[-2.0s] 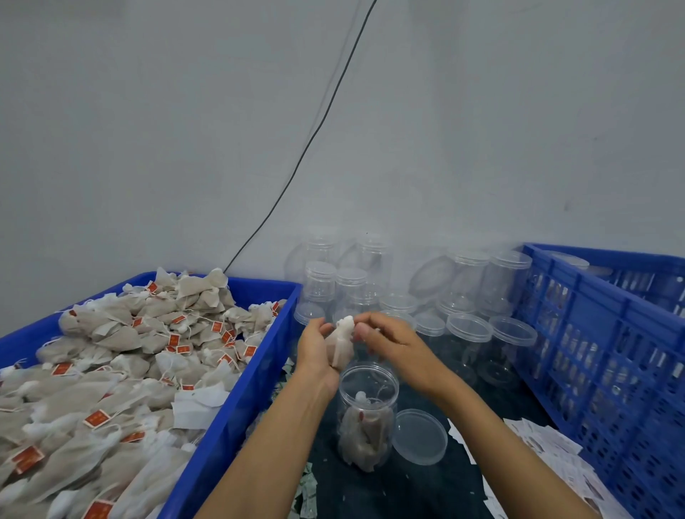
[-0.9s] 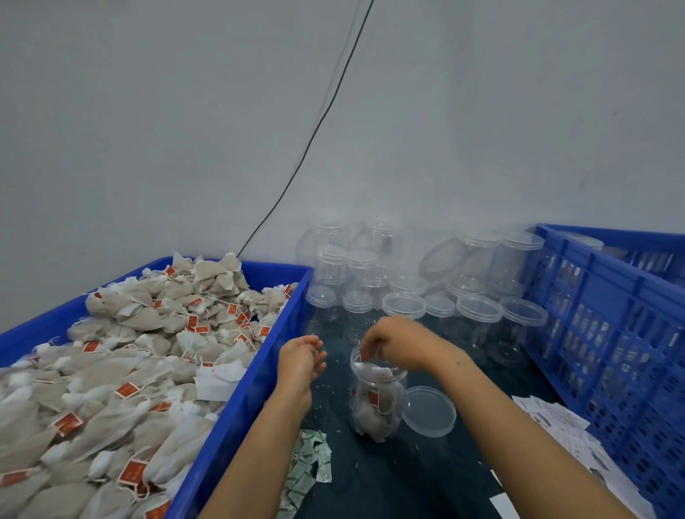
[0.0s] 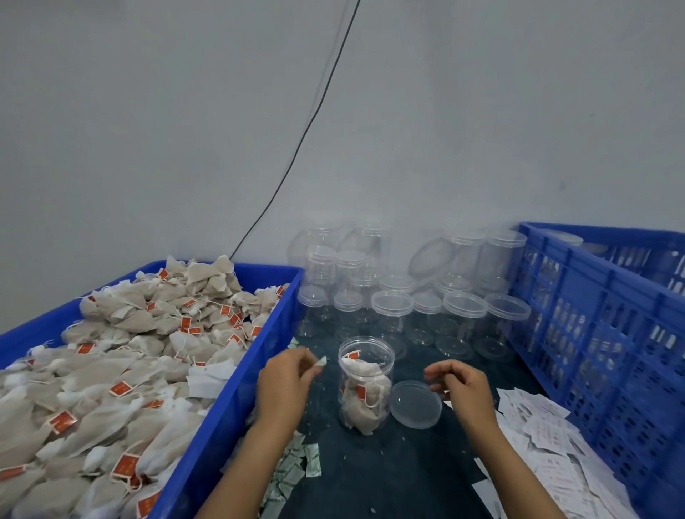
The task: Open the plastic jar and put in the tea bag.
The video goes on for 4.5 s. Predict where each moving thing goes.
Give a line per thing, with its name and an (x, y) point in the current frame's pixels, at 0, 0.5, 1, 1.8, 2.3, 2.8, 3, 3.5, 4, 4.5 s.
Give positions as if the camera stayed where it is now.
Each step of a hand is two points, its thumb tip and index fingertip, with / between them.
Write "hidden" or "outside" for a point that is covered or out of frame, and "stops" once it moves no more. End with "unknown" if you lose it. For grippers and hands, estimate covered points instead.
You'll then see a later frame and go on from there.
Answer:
white paper label: hidden hidden hidden (466, 395) (469, 390) (391, 326) (367, 337) (368, 360) (367, 366) (369, 365)
left hand: (324, 363)/(319, 362) (352, 348)/(354, 345) (369, 334)/(375, 335) (399, 400)/(348, 343) stops
right hand: (451, 382)/(428, 375) (496, 390)/(479, 376) (466, 393)/(466, 391) (469, 389)/(471, 395) (470, 382)/(474, 399) (399, 331)/(399, 333) (375, 340)/(371, 341) (375, 351)/(368, 341) (362, 352)/(357, 353) (411, 334)/(401, 327)

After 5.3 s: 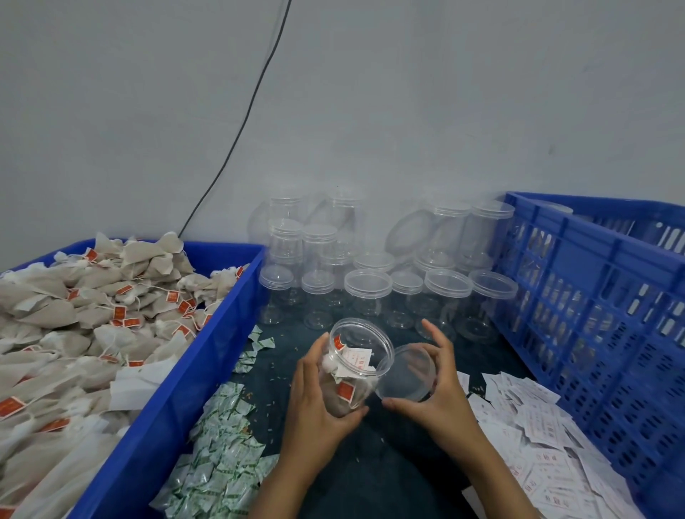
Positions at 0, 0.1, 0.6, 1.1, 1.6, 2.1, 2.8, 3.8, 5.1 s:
clear plastic jar: (352, 369) (358, 369) (380, 380) (369, 374) (372, 374) (376, 388) (374, 379) stops
clear round jar lid: (407, 376) (405, 376) (409, 363) (416, 360) (414, 361) (410, 378) (416, 373) stops
left hand: (371, 412)/(335, 335) (374, 412)/(340, 333) (380, 427)/(365, 359) (375, 399)/(330, 330) (354, 363)/(372, 377) (339, 361)/(372, 410) (330, 354)/(373, 387) (339, 362)/(381, 414) (336, 358)/(382, 387)
right hand: (378, 410)/(416, 323) (384, 404)/(416, 322) (382, 364)/(392, 318) (408, 352)/(408, 316) (397, 360)/(396, 315) (398, 372)/(392, 328) (393, 374)/(390, 327) (406, 373)/(394, 321) (402, 363)/(391, 318)

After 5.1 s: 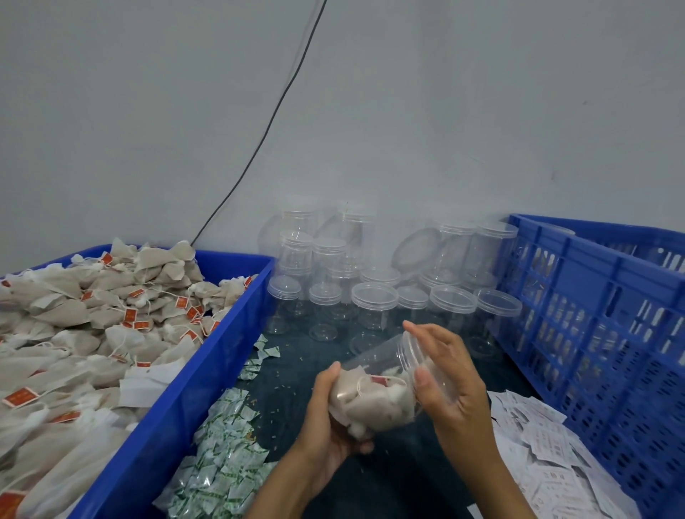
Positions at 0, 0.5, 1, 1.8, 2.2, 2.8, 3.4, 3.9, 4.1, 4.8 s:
clear plastic jar: (383, 387) (388, 397) (395, 403) (384, 406) (370, 372) (368, 371) (376, 380) (376, 382) (384, 391) (368, 378)
clear round jar lid: (425, 372) (429, 371) (430, 373) (395, 351) (375, 326) (392, 332) (393, 335) (402, 340) (403, 341) (391, 337)
white paper label: hidden hidden hidden (389, 385) (373, 361) hidden hidden hidden hidden hidden
left hand: (344, 363)/(389, 395) (353, 375)/(397, 426) (357, 383)/(407, 433) (390, 395)/(431, 434) (343, 376)/(407, 407) (322, 371)/(379, 374) (338, 370)/(404, 391) (334, 371)/(394, 382) (348, 375)/(413, 406) (325, 372)/(382, 379)
right hand: (411, 366)/(401, 321) (415, 385)/(396, 340) (408, 377)/(389, 336) (377, 374)/(353, 339) (348, 357)/(391, 278) (355, 367)/(387, 297) (370, 370)/(371, 298) (373, 357)/(363, 303) (381, 365)/(358, 315) (376, 337)/(359, 312)

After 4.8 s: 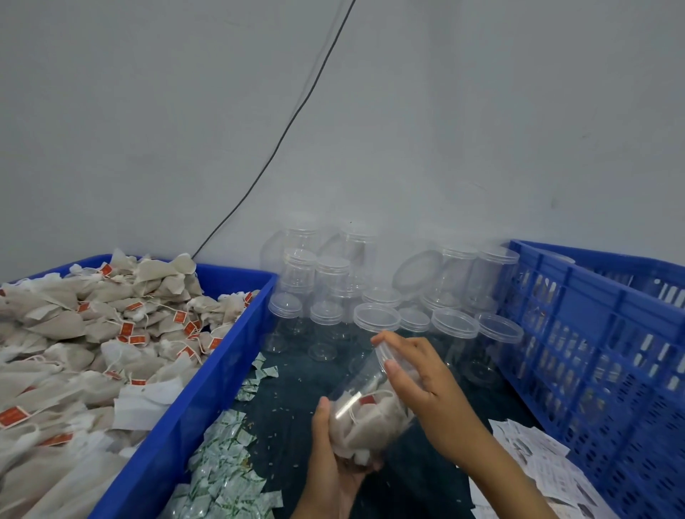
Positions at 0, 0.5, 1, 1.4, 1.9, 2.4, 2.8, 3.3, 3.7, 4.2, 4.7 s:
clear plastic jar: (372, 407) (364, 408) (391, 368) (528, 260) (646, 222) (594, 276) (586, 285) (594, 279) stops
clear round jar lid: (399, 366) (389, 367) (418, 328) (544, 217) (652, 187) (592, 257) (584, 272) (594, 271) stops
clear round jar lid: (377, 316) (377, 316) (377, 316) (377, 316) (377, 316) (377, 316) (377, 316) (377, 316) (377, 316) (377, 316) (380, 298)
left hand: (329, 398)/(386, 406) (319, 391)/(374, 404) (343, 364)/(389, 364) (485, 258)/(474, 261) (587, 229)/(614, 176) (560, 253)/(569, 242) (565, 258)/(562, 259) (534, 252)/(537, 238) (386, 276)/(397, 264) (385, 335)/(357, 301) (390, 345)/(358, 307)
right hand: (385, 366)/(367, 338) (370, 370)/(361, 337) (409, 343)/(428, 306) (500, 244)/(541, 232) (607, 222)/(653, 199) (568, 284)/(595, 272) (580, 301)/(585, 294) (606, 255)/(608, 244) (550, 226)/(534, 225) (417, 321)/(407, 314) (402, 326)/(391, 314)

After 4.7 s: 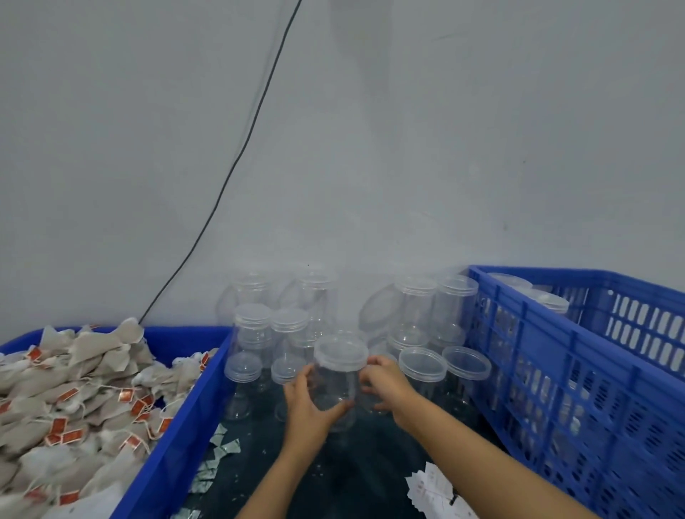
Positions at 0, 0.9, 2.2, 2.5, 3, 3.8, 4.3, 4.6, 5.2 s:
clear plastic jar: (337, 387) (333, 499) outside (309, 497) (318, 506) (318, 483) stops
clear round jar lid: (340, 352) (359, 472) (409, 458) (383, 486) (387, 505) stops
bunch of tea bags: hidden hidden hidden hidden hidden hidden (14, 402) (18, 397) (2, 385)
left hand: (354, 403)/(319, 363) outside/(330, 457) outside/(333, 474) outside/(303, 460) outside/(300, 455) (70, 420)/(84, 429) (26, 430)/(11, 391) (56, 431)/(34, 384) outside
right hand: (364, 383)/(354, 369) (334, 496)/(350, 438) (426, 448)/(397, 426) (406, 474)/(386, 468) (412, 496)/(412, 456) (131, 417)/(94, 420) (80, 404)/(73, 400) (84, 391)/(81, 386) (86, 367)/(87, 373)

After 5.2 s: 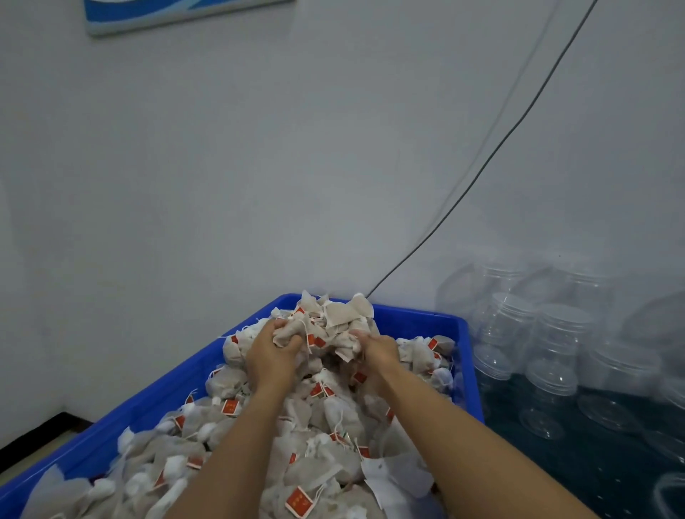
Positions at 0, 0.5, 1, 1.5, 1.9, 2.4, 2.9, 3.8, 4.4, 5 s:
bunch of tea bags: (299, 334) (338, 276) (407, 276) (538, 292) (636, 344) (604, 407) (560, 396) (602, 379) (667, 388) (611, 373)
tea bag with orange tag: (348, 348) (358, 346) (426, 362) (629, 378) outside outside outside outside stops
tea bag with orange tag: (347, 337) (355, 326) (418, 344) (617, 352) outside outside outside outside outside outside
tea bag with orange tag: hidden hidden hidden hidden hidden outside (636, 461) (673, 454) outside outside
left hand: (294, 329)/(288, 321) (325, 267)/(337, 266) (395, 263)/(410, 266) (530, 274)/(549, 288) (611, 312)/(616, 322) (587, 391)/(582, 370) (535, 382)/(542, 364) (567, 352)/(604, 353) (662, 369)/outside (582, 345)/(616, 352)
right hand: (352, 332)/(351, 338) (358, 330)/(358, 332) (426, 314)/(391, 334) (591, 333)/(607, 344) outside outside outside outside outside outside

